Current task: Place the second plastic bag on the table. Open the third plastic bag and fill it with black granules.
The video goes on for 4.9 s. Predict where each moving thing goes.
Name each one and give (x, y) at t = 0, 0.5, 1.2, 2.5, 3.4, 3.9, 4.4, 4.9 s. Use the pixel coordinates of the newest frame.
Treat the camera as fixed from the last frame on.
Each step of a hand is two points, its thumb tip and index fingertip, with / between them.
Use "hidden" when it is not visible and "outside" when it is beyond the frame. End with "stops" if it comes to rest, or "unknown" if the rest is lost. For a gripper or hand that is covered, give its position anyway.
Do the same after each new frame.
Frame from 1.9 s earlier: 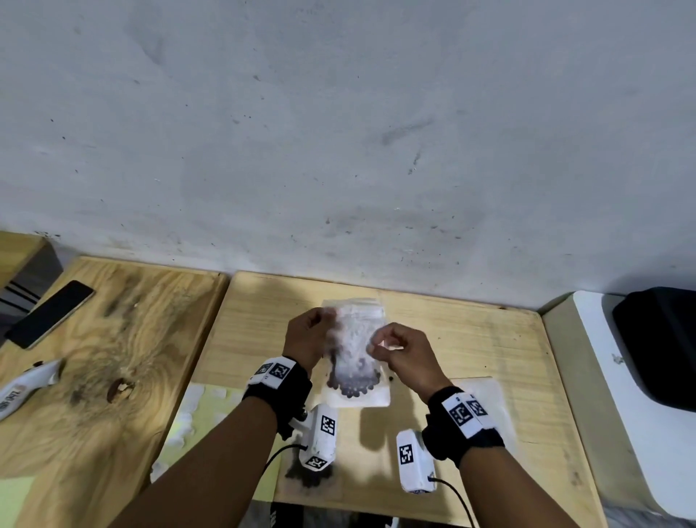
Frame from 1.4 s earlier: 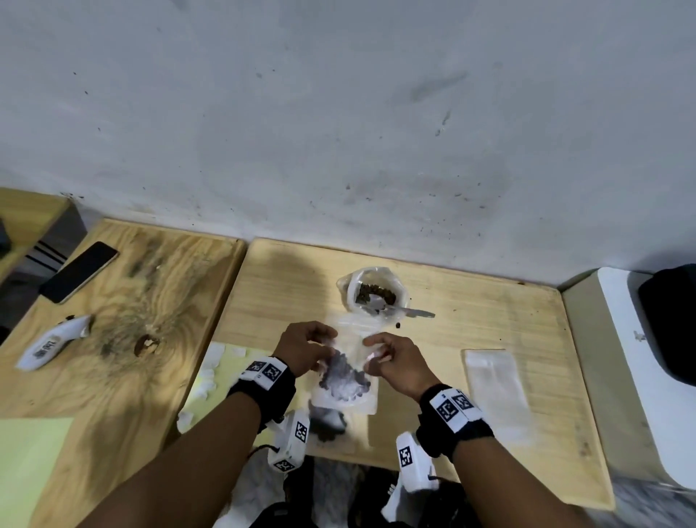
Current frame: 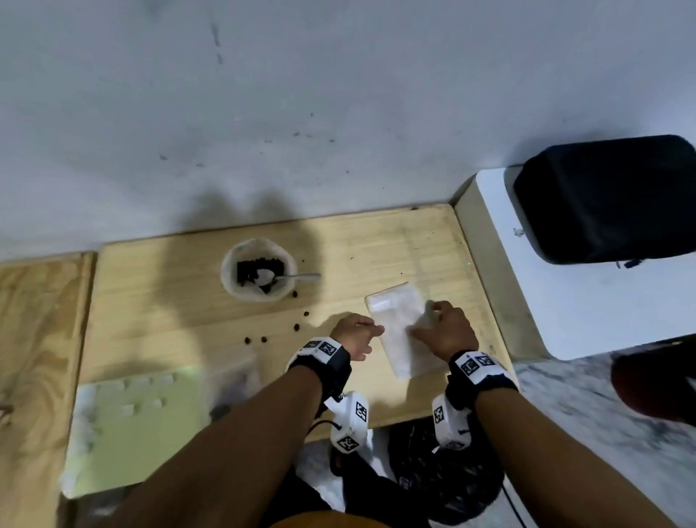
translucent plastic zip bag: (405, 330) (424, 316) (364, 334) (90, 365) (119, 369) (129, 342) (130, 338) (143, 300)
left hand: (383, 330)/(376, 326) (392, 323)/(387, 319) (351, 305)/(361, 301) (238, 309)/(239, 329) (241, 308)/(235, 334) (277, 342)/(231, 266) (265, 349)/(244, 275) (252, 321)/(229, 283)
right hand: (408, 330)/(430, 306) (426, 324)/(431, 317) (393, 307)/(395, 291) (242, 328)/(251, 330) (257, 309)/(264, 311) (267, 295)/(256, 296) (263, 300)/(251, 313) (283, 280)/(268, 275)

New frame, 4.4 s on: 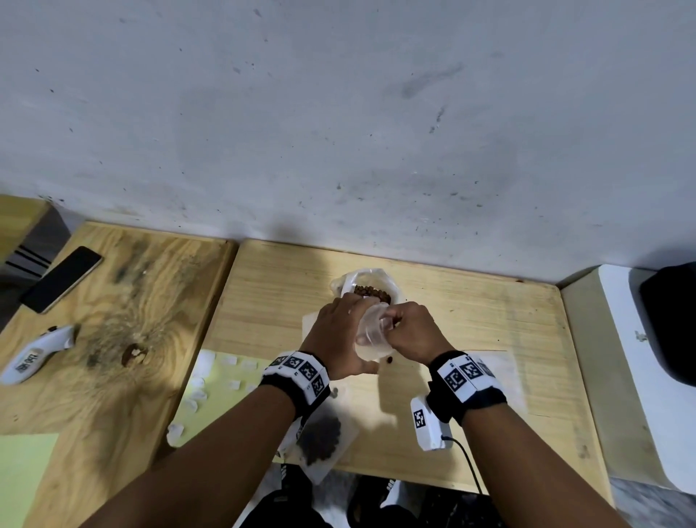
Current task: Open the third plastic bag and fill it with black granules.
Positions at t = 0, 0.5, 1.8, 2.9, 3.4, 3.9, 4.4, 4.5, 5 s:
translucent plastic zip bag: (373, 332) (360, 317) (357, 311) (345, 304) (345, 307) stops
metal spoon: hidden hidden (401, 299) (405, 286) (409, 285) (391, 306) (389, 300) (389, 297) (400, 291)
left hand: (382, 372)/(378, 300) (368, 342)/(352, 302) (370, 331)/(348, 296) (354, 323)/(340, 296) (350, 327)/(338, 296) (352, 329)/(341, 296) (355, 328)/(346, 303) (352, 328)/(345, 305) (359, 331)/(342, 296)
right hand: (385, 326)/(374, 335) (401, 313)/(391, 305) (413, 303)/(421, 313) (425, 292)/(436, 299) (428, 285)/(437, 293) (409, 306)/(414, 315) (394, 306)/(404, 312) (398, 307)/(409, 312) (425, 291)/(438, 302)

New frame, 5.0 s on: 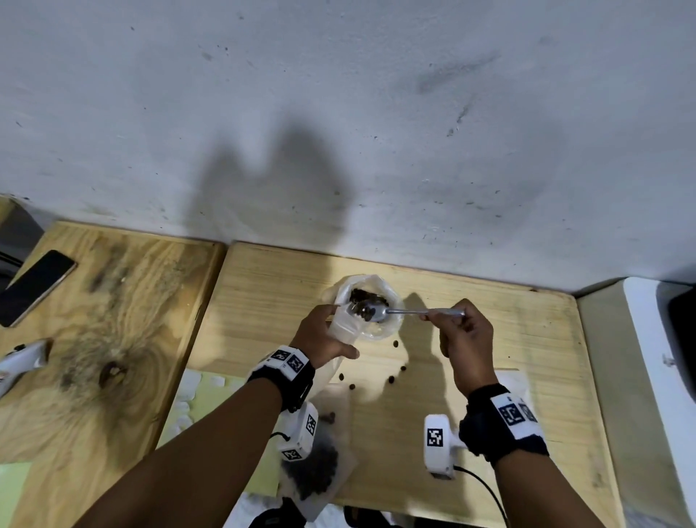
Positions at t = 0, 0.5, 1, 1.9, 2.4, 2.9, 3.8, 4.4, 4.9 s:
translucent plastic zip bag: (344, 329) (344, 330) (351, 327) (348, 330) (344, 326) (344, 328) (362, 333) (382, 337) (384, 337)
metal spoon: (405, 311) (400, 305) (383, 330) (384, 327) (411, 307) (394, 305) hidden hidden hidden
left hand: (359, 354)/(340, 312) (359, 354)/(338, 313) (359, 354)/(345, 306) (360, 359)/(345, 312) (363, 352)/(338, 306) (364, 353)/(340, 304) (382, 366)/(359, 301) (369, 287)/(360, 296) (370, 284)/(362, 300)
right hand: (433, 314)/(447, 327) (415, 313)/(427, 327) (386, 339)/(402, 355) (389, 334)/(412, 347) (437, 322)/(459, 333) (416, 301)/(430, 306) (387, 326)/(376, 343) (407, 297)/(412, 290) (407, 291)/(415, 300)

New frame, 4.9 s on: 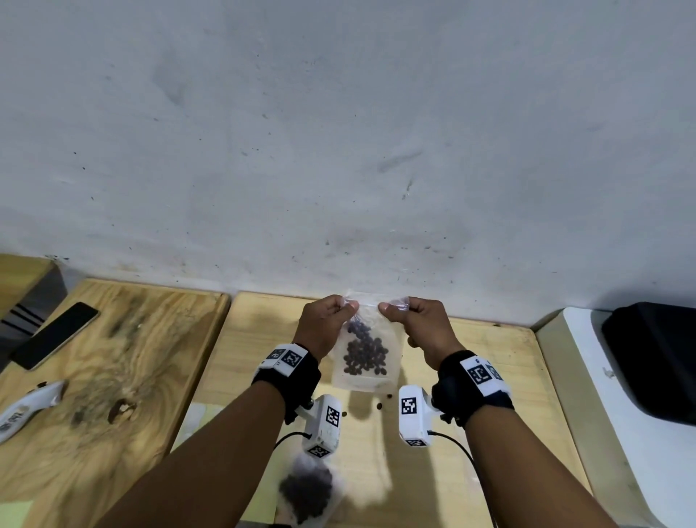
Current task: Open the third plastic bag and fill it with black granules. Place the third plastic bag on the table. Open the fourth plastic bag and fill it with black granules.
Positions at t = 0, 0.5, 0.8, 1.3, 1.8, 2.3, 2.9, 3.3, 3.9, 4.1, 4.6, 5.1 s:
translucent plastic zip bag: (368, 346) (358, 356) (337, 398) (300, 471) (314, 483) stops
translucent plastic zip bag: (487, 430) (487, 430) (487, 430) (487, 430) (487, 430) (484, 437) (488, 438) (488, 433) (406, 388) (378, 358) (353, 359) (349, 338)
left hand: (355, 304)/(349, 318) (331, 313)/(328, 316) (315, 401)/(322, 386) (288, 471)/(288, 461) (304, 413)/(303, 414) (447, 421)/(447, 422) (469, 418)/(466, 417) (470, 414)/(473, 407) (394, 373)/(392, 363) (388, 351)/(368, 365) (348, 327)/(335, 349) (330, 341)/(337, 350)
right hand: (383, 306)/(389, 313) (377, 346)/(383, 341) (361, 398)/(354, 376) (337, 464)/(317, 456) (385, 442)/(381, 433) (489, 439)/(512, 428) (505, 442)/(514, 439) (515, 442)/(523, 440) (429, 394)/(430, 391) (388, 370)/(390, 367) (348, 346)/(351, 350) (362, 355)/(357, 344)

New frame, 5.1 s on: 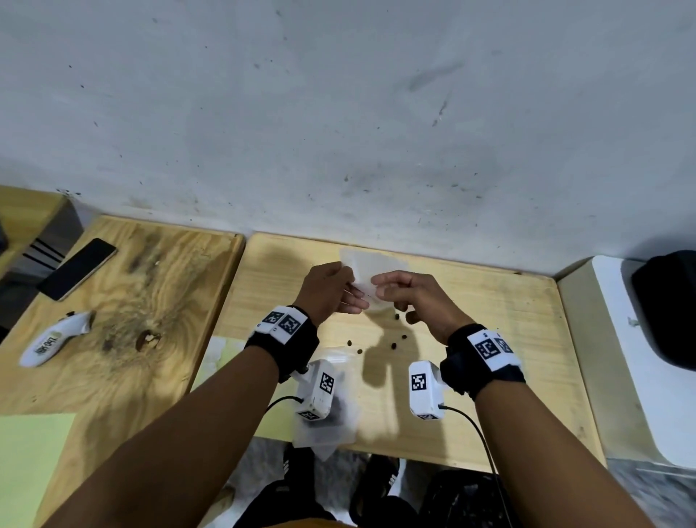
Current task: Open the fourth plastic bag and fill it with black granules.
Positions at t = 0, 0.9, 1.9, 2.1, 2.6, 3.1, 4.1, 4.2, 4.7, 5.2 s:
translucent plastic zip bag: (369, 277) (377, 292) (371, 315) (372, 309) (373, 297) (371, 302) (349, 289) (353, 287) (354, 283) (357, 289)
metal spoon: (389, 291) (389, 291) (389, 291) (389, 291) (389, 291) (389, 291) (389, 291) (391, 291) (401, 267) (401, 270)
left hand: (349, 279)/(356, 287) (341, 292)/(327, 270) (366, 292)/(366, 301) (366, 290)/(363, 307) (383, 339)/(362, 263) (368, 342)/(370, 270) (360, 308)/(345, 277) (365, 307)/(348, 277) (366, 303)/(350, 274) (362, 312)/(353, 274)
right hand: (381, 293)/(376, 283) (411, 306)/(409, 299) (382, 298)/(380, 299) (377, 307)/(381, 297) (386, 293)/(376, 288) (371, 304)/(381, 305) (402, 288)/(419, 282) (396, 294)/(410, 294) (414, 274)/(423, 278) (409, 275)/(416, 280)

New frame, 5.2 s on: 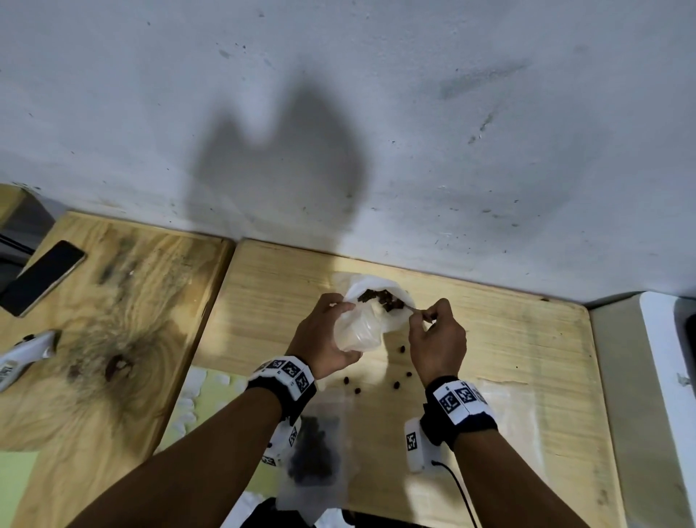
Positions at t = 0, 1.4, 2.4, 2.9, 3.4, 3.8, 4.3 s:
translucent plastic zip bag: (357, 329) (343, 318) (350, 319) (363, 333) (349, 320) stops
metal spoon: (410, 308) (390, 311) (412, 308) (400, 315) (399, 313) (417, 310) (411, 309)
left hand: (362, 356)/(353, 307) (352, 341)/(335, 301) (360, 347)/(345, 303) (366, 364)/(361, 316) (361, 347)/(344, 301) (363, 350)/(347, 304) (355, 352)/(343, 306)
right hand: (419, 312)/(427, 320) (404, 320)/(421, 328) (429, 313)/(437, 322) (415, 325)/(423, 335) (423, 327)/(439, 335) (448, 316)/(469, 329) (430, 316)/(443, 329)

